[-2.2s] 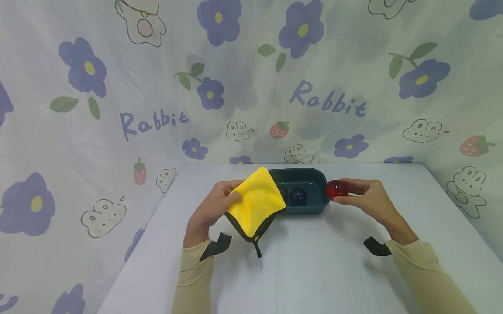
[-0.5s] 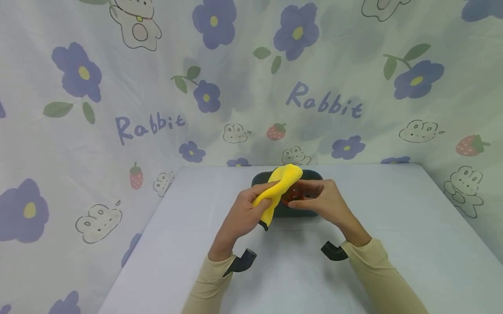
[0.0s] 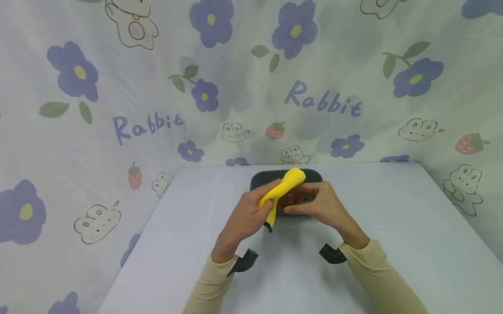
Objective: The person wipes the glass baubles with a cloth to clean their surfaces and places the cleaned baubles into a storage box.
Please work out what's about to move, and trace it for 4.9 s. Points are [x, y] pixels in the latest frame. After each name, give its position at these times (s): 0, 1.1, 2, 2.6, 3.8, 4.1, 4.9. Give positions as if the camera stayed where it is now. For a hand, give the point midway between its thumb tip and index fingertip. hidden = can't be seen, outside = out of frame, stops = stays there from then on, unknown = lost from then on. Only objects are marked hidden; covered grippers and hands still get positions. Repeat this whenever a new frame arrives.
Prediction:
red glass bauble: [288, 200] [290, 189] [291, 190] [289, 196] stops
right hand: [277, 202] [284, 191] [283, 192] [278, 198] [278, 195] [279, 193] [279, 197]

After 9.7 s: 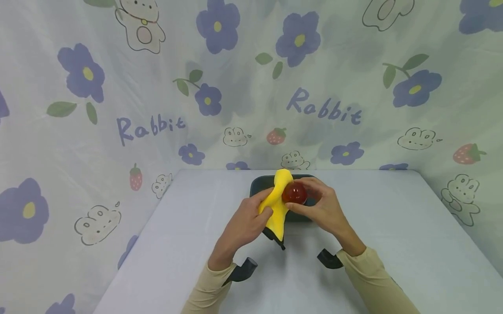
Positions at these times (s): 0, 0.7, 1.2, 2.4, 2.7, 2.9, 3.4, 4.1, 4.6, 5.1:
red glass bauble: [294, 194] [292, 199] [288, 204] [289, 200] [291, 198] [292, 198] [294, 197] [292, 202] [290, 206] [291, 202]
right hand: [282, 195] [279, 201] [275, 207] [277, 199] [279, 198] [280, 197] [282, 198] [279, 204] [277, 209] [276, 203]

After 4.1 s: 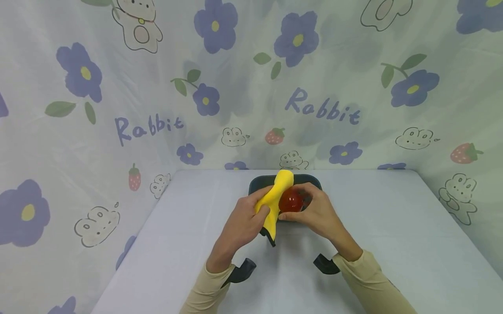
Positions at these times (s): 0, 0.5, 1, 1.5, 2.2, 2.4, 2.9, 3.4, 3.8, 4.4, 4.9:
right hand: [278, 204] [276, 209] [274, 204] [279, 199] [282, 195] [282, 197] [280, 204] [277, 207] [275, 210] [275, 203] [280, 198]

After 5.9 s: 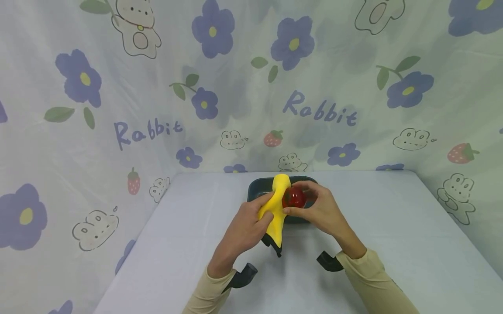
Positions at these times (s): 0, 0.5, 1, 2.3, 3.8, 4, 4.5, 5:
red glass bauble: [294, 199] [293, 204] [289, 208] [293, 199] [289, 210] [288, 210] [287, 205] [291, 199]
right hand: [280, 199] [278, 207] [274, 212] [280, 199] [274, 213] [273, 213] [275, 207] [280, 198]

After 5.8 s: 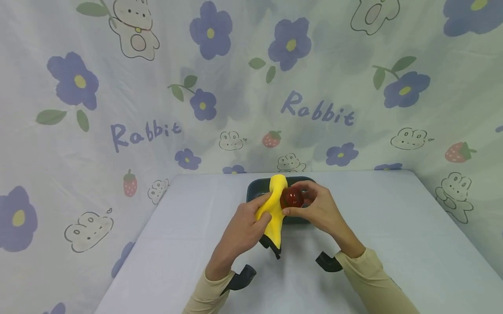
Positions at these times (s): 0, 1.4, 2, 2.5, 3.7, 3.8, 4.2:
red glass bauble: [292, 199] [284, 208] [285, 202] [285, 198] [288, 196] [288, 198] [288, 201]
right hand: [279, 200] [269, 211] [273, 202] [274, 199] [278, 198] [278, 200] [277, 204]

